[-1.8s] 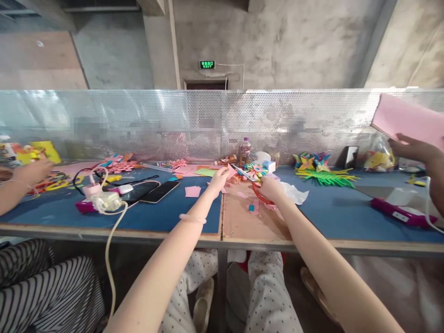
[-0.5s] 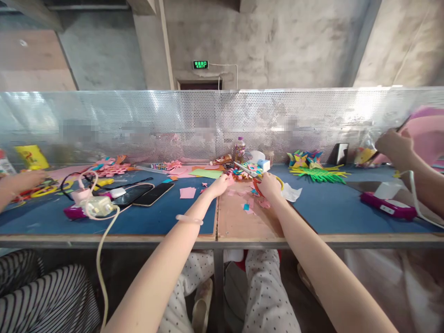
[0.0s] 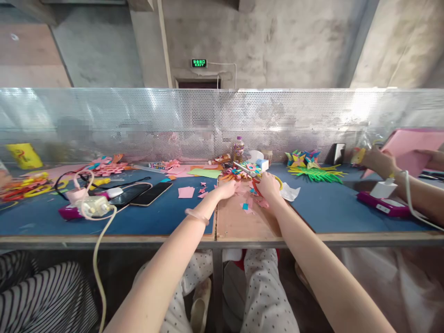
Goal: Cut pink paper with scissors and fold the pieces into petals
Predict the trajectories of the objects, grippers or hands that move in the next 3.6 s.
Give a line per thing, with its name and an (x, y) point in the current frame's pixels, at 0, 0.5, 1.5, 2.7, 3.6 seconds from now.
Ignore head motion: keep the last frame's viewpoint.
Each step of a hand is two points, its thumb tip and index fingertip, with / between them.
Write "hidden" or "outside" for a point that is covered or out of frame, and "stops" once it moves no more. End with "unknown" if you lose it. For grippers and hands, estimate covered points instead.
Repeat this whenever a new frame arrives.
scissors with red and yellow handles: (254, 179) (252, 179) (249, 186) (258, 192) (258, 192)
small folded pink paper piece: (226, 180) (223, 183) (220, 189) hidden (192, 183)
right hand: (258, 179)/(261, 178) (257, 180)/(259, 177) (249, 183)/(253, 183) (219, 190)/(221, 191) (209, 191)/(202, 185)

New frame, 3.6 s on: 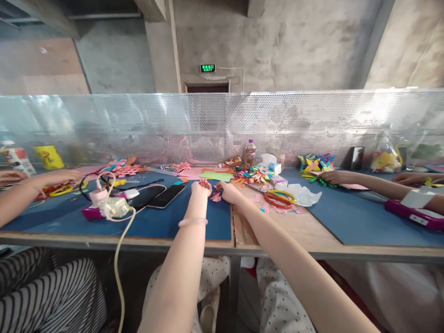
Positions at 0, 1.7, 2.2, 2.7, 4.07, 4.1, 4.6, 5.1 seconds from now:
small folded pink paper piece: (206, 186) (207, 184) (213, 181) (225, 174) (225, 173) (225, 173) (229, 178) (229, 177)
left hand: (201, 182)/(201, 178) (203, 182)/(203, 178) (211, 178)/(211, 175) unknown
right hand: (223, 194)/(216, 188) (227, 193)/(230, 192) (256, 183)/(256, 182) (226, 179)/(225, 184) (243, 171)/(239, 171) (245, 171)/(241, 171) (272, 192)/(277, 196) unknown

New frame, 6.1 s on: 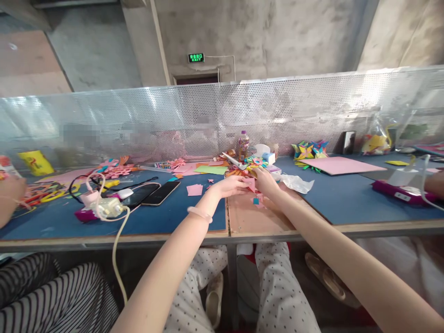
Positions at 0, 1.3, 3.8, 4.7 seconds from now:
scissors with red and yellow handles: (248, 171) (257, 175) hidden (259, 181)
small folded pink paper piece: (249, 184) (225, 164) stops
left hand: (251, 186)/(253, 184) (227, 166)/(226, 162) (231, 169)/(232, 165) (233, 170)/(233, 166)
right hand: (255, 179)/(250, 173) (254, 178)/(259, 181) unknown

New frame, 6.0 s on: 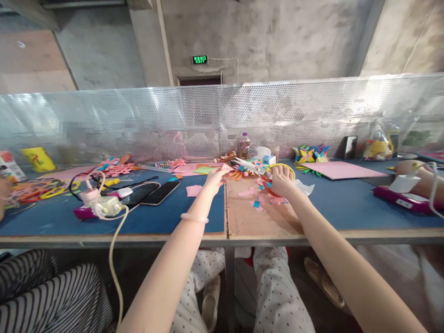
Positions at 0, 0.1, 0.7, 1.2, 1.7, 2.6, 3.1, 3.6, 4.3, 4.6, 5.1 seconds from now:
scissors with red and yellow handles: (265, 176) (265, 175) (265, 177) (265, 177) (264, 180) (262, 178) (263, 171) (260, 167) (264, 164) (263, 174) (261, 182)
small folded pink paper piece: (226, 168) (227, 169) (234, 182) (233, 184) (237, 180) (242, 178) (242, 178) (240, 180) (235, 177) stops
left hand: (231, 170)/(231, 168) (232, 170)/(232, 169) (237, 188)/(236, 188) (236, 190)/(236, 190) (242, 183)/(241, 182) (241, 178)/(241, 179) (241, 178)/(241, 176) (241, 180)/(242, 176) (238, 177)/(235, 176) stops
right hand: (268, 181)/(272, 169) (270, 180)/(273, 169) (272, 184)/(270, 172) (273, 182)/(271, 172) (267, 184)/(274, 178) (263, 180)/(266, 177) (265, 175)/(272, 171) (261, 174)/(268, 166) (264, 170)/(272, 165) (262, 174)/(265, 177) (260, 187)/(263, 189)

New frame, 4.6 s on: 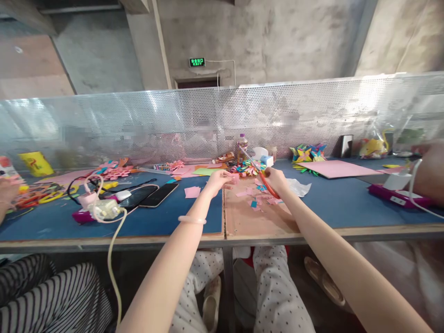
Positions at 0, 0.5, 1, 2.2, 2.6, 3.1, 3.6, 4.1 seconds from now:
scissors with red and yellow handles: (261, 174) (259, 182) (259, 182) (258, 181) stops
small folded pink paper piece: (233, 178) (232, 177) (230, 177) hidden (227, 168) stops
right hand: (260, 175)/(263, 178) (258, 187)/(261, 189) (259, 184)/(261, 186) (251, 183)/(258, 184) (251, 183)/(258, 186) (253, 181)/(259, 184) (251, 184)/(261, 189) (251, 185)/(262, 189)

